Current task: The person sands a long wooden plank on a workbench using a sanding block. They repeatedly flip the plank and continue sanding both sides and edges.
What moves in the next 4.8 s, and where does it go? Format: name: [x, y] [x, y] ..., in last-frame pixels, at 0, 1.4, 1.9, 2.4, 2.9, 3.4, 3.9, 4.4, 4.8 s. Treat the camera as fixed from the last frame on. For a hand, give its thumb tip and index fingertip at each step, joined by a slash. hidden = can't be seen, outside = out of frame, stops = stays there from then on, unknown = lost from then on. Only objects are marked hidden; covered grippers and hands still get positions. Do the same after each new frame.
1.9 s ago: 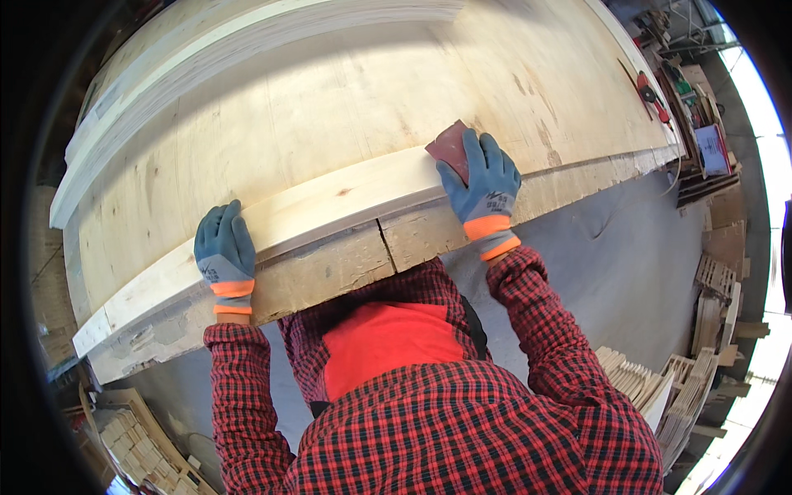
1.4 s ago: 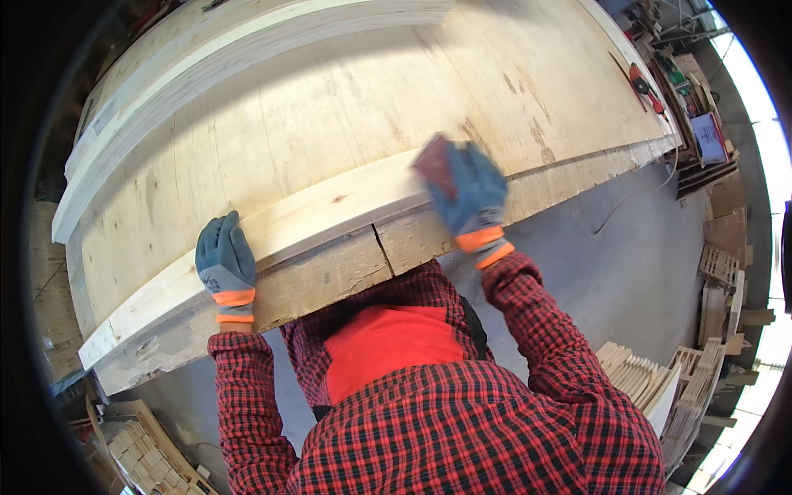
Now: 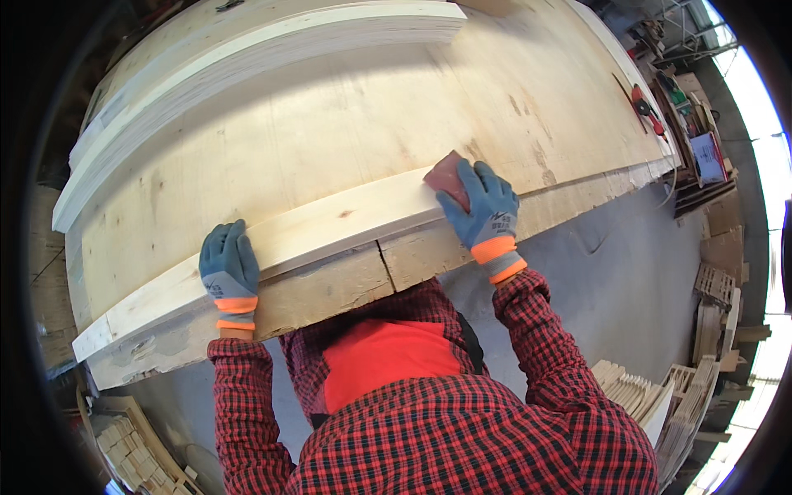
long pale wooden plank: [316, 229] [241, 257] [241, 258] [239, 259] [252, 253] [254, 251] [250, 250] [257, 247] [252, 252]
reddish-brown sanding block: [452, 181] [453, 158] [411, 189] [272, 266] [325, 240] [471, 184] [341, 225] [241, 268] [458, 156]
left hand: [240, 235]/[240, 223] [193, 259]/[192, 249] stops
right hand: [440, 186]/[462, 155] [433, 165]/[455, 138] [408, 211]/[416, 168] [290, 280]/[272, 236] [332, 265]/[324, 216] [445, 194]/[470, 159] [345, 249]/[347, 200] [259, 286]/[245, 239] [435, 160]/[453, 144]

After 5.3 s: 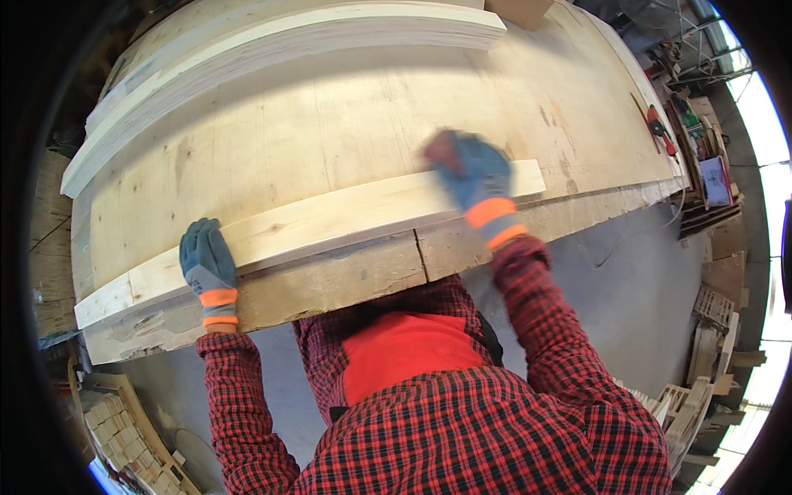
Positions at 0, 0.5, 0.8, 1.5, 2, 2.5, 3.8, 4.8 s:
long pale wooden plank: [282, 231] [259, 238] [278, 235] [271, 237] [276, 233] [286, 225] [286, 224] [318, 215]
reddish-brown sanding block: [444, 153] [291, 220] [515, 160] [515, 173] [332, 229] [337, 220] [343, 200] [509, 159]
right hand: [432, 167]/[444, 147] [306, 229]/[310, 190] [496, 159]/[513, 145] [492, 173]/[508, 165] [344, 252]/[346, 203] [346, 237]/[357, 195] [349, 215]/[363, 173] [492, 166]/[519, 153]

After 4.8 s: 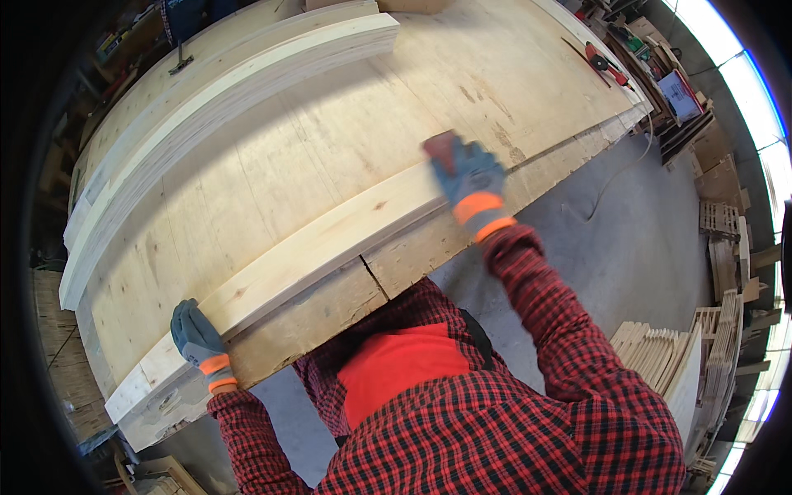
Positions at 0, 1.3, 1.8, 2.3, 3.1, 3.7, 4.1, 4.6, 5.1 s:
long pale wooden plank: [285, 264] [282, 268] [286, 265] [288, 263] [285, 265] [286, 258] [311, 252] stops
reddish-brown sanding block: [442, 151] [446, 141] [377, 175] [252, 294] [323, 227] [241, 284] [451, 137] [414, 147] [239, 290]
left hand: [191, 311]/[192, 305] [185, 314]/[183, 306] [186, 313]/[185, 304] [185, 312]/[184, 304] [186, 311]/[185, 304] [186, 311]/[186, 304] [243, 275]/[234, 270] [188, 307]/[188, 298] [192, 309]/[195, 303]
right hand: [426, 164]/[450, 141] [433, 143]/[436, 134] [369, 187]/[381, 164] [274, 306]/[258, 271] [330, 244]/[328, 213] [256, 298]/[247, 261] [432, 143]/[445, 128] [405, 155]/[416, 144] [258, 302]/[245, 266]

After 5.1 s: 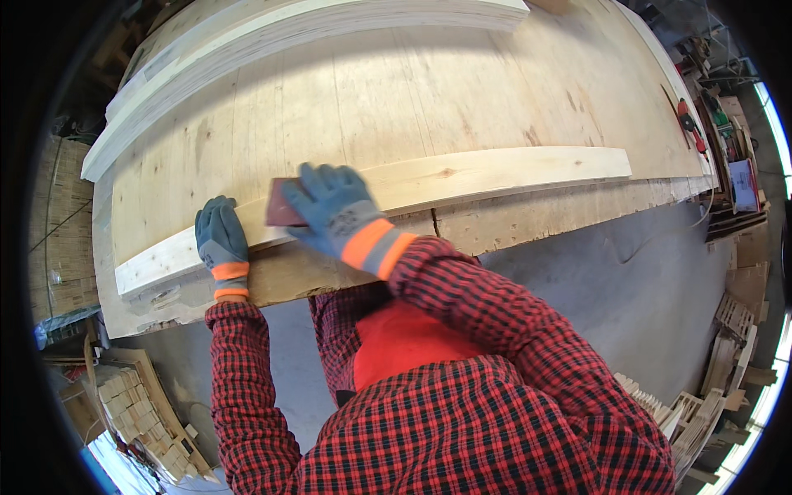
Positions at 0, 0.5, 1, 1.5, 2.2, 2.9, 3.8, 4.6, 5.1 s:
long pale wooden plank: [377, 189] [355, 198] [363, 195] [358, 194] [370, 189] [360, 193] [369, 192] [389, 186] [393, 185]
reddish-brown sanding block: [288, 203] [363, 192] [530, 167] [342, 207] [312, 205] [298, 183] [497, 153] [584, 154] [525, 155]
right hand: [304, 222]/[306, 180] [373, 208]/[379, 178] [505, 178]/[536, 153] [359, 231]/[358, 189] [329, 222]/[334, 181] [310, 199]/[316, 162] [489, 166]/[505, 138] [567, 149]/[587, 141] [514, 168]/[533, 147]

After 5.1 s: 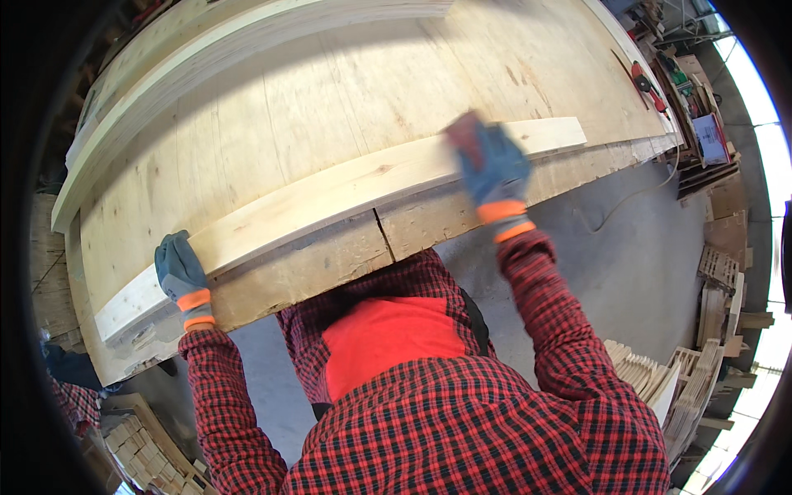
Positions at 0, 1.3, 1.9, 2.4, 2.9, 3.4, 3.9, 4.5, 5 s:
long pale wooden plank: [340, 189] [343, 188] [333, 181] [330, 179] [325, 184] [348, 173] [358, 169] [338, 177] [338, 178]
reddish-brown sanding block: [467, 137] [412, 169] [437, 130] [267, 212] [368, 144] [279, 175] [227, 218] [331, 179] [314, 200]
left hand: [180, 240]/[185, 236] [184, 236]/[187, 235] [185, 231]/[185, 222] [229, 240]/[200, 211] [426, 161]/[386, 125] [334, 176]/[298, 145] [276, 210]/[239, 175] [391, 196]/[359, 144] [367, 215]/[334, 161]
right hand: [457, 153]/[475, 128] [401, 194]/[421, 152] [429, 142]/[452, 114] [369, 145]/[371, 121] [462, 132]/[464, 115] [461, 134]/[467, 114] [474, 130]/[486, 110] [486, 127]/[494, 109] [484, 127]/[491, 108]

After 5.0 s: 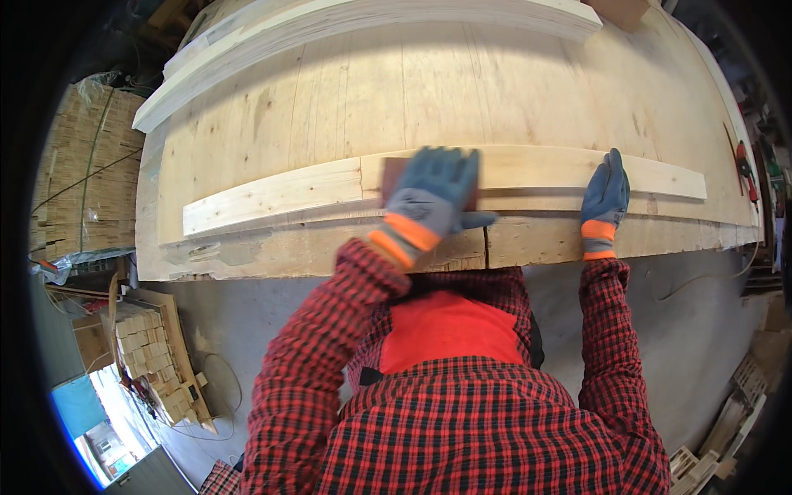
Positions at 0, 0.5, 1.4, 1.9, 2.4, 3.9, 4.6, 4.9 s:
long pale wooden plank: [452, 168] [451, 170] [440, 172] [437, 174] [436, 173] [423, 172] [470, 187] [467, 190]
reddish-brown sanding block: [427, 183] [302, 199] [345, 166] [351, 150] [230, 193] [348, 173] [332, 185] [268, 186]
left hand: [473, 215]/[459, 153] [348, 213]/[314, 164] [380, 190]/[369, 140] [394, 167]/[374, 121] [253, 184]/[232, 171] [400, 187]/[373, 139] [381, 197]/[359, 158] [305, 185]/[280, 159]
right hand: [602, 167]/[612, 151] [593, 166]/[604, 149] [589, 166]/[597, 150] [590, 165]/[597, 151] [592, 166]/[598, 150] [442, 186]/[446, 142] [544, 183]/[541, 156] [543, 182]/[540, 156]

